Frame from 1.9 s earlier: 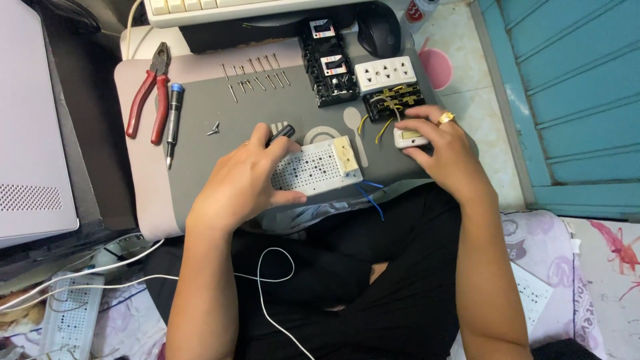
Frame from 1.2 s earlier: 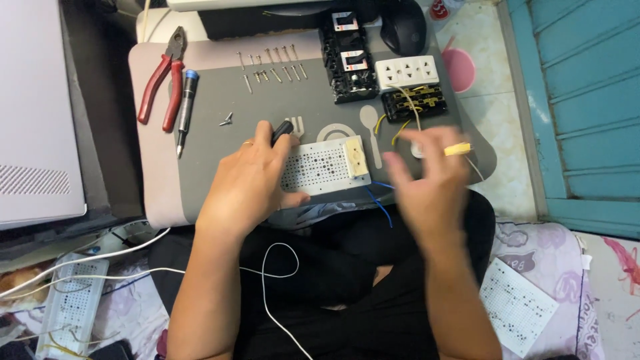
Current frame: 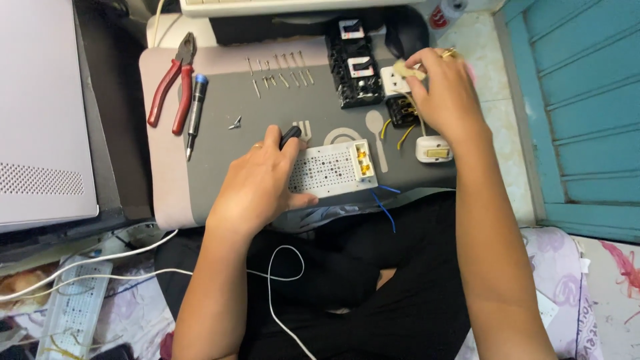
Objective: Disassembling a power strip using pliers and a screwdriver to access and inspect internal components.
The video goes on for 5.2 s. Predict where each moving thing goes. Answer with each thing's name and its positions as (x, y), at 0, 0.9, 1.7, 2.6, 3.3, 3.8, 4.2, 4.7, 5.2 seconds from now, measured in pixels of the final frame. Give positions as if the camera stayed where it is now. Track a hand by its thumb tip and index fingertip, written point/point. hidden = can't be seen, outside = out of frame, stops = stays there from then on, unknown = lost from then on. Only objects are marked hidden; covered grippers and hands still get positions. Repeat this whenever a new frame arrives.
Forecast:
black-handled screwdriver: (289, 136) (351, 136) (357, 137) (362, 151) (369, 130) (366, 148) (366, 134) (337, 148) (207, 150)
cream fuse box base with blue wires: (364, 160) (351, 175) (348, 176) hidden (348, 177) (351, 179) (352, 179) (349, 174) (347, 171)
white perforated mounting board: (313, 171) (287, 182) (285, 184) (285, 183) (283, 184) (284, 184) (284, 183) (289, 185) (289, 185)
left hand: (314, 202)/(298, 154) (362, 144)/(353, 113) (352, 147)/(362, 115) (366, 156)/(362, 137) (359, 143)/(366, 133) (364, 151)/(369, 133) (363, 150)/(366, 129) (352, 158)/(335, 139) (237, 151)/(160, 142)
right hand: (412, 78)/(412, 67) (336, 195)/(341, 155) (335, 195)/(357, 166) (334, 192)/(338, 150) (335, 194)/(340, 152) (334, 192)/(334, 143) (334, 193)/(339, 151) (351, 176)/(350, 162) (354, 168)/(353, 166)

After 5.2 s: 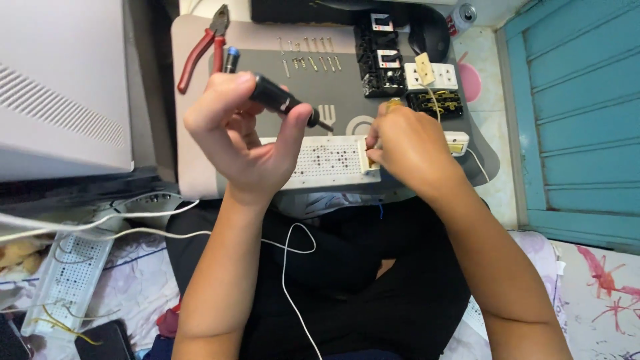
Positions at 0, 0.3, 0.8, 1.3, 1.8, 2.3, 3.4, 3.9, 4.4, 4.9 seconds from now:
black-handled screwdriver: (283, 102) (252, 94) (378, 123) (398, 132) (398, 139) (387, 135) (336, 100) (361, 109) (330, 126) (295, 101)
cream fuse box base with blue wires: (369, 155) (370, 159) (372, 162) (376, 161) (376, 166) (376, 160) (462, 124) (383, 136) (357, 105) (368, 102)
left hand: (305, 109)/(247, 87) (278, 97)/(218, 73) (376, 137)/(378, 108) (396, 136)/(409, 113) (403, 142)/(412, 119) (392, 136)/(397, 115) (352, 135)/(341, 123) (374, 140)/(381, 138) (330, 89)/(352, 93) (301, 97)/(321, 77)
right hand: (375, 153)/(375, 151) (376, 153)/(377, 153) (380, 162)/(375, 143) (371, 181)/(379, 143) (378, 180)/(379, 145) (375, 177)/(372, 138) (449, 156)/(475, 101) (372, 163)/(384, 113) (364, 127)/(339, 74) (372, 126)/(357, 74)

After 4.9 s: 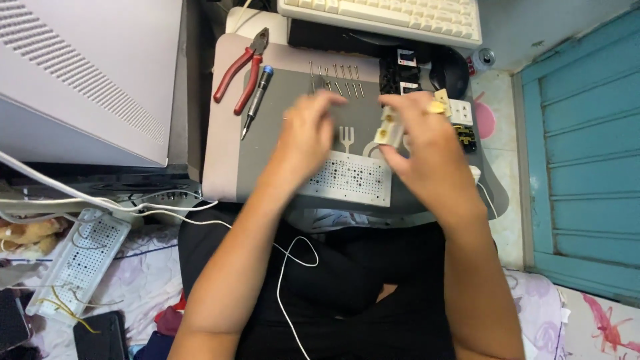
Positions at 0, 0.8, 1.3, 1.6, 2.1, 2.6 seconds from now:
black-handled screwdriver: (320, 119) (274, 79) (287, 55) (299, 39) (275, 90) (256, 81)
cream fuse box base with blue wires: (389, 127) (462, 191) (472, 204) (515, 182) (467, 82) (439, 91)
left hand: (326, 116)/(347, 100) (289, 114)/(288, 98) (279, 82)/(288, 85) (305, 68)/(318, 57) (291, 106)/(312, 99) (276, 104)/(295, 93)
right hand: (390, 149)/(382, 101) (444, 206)/(480, 175) (456, 219)/(493, 187) (502, 193)/(546, 165) (472, 64)/(475, 77) (449, 89)/(457, 86)

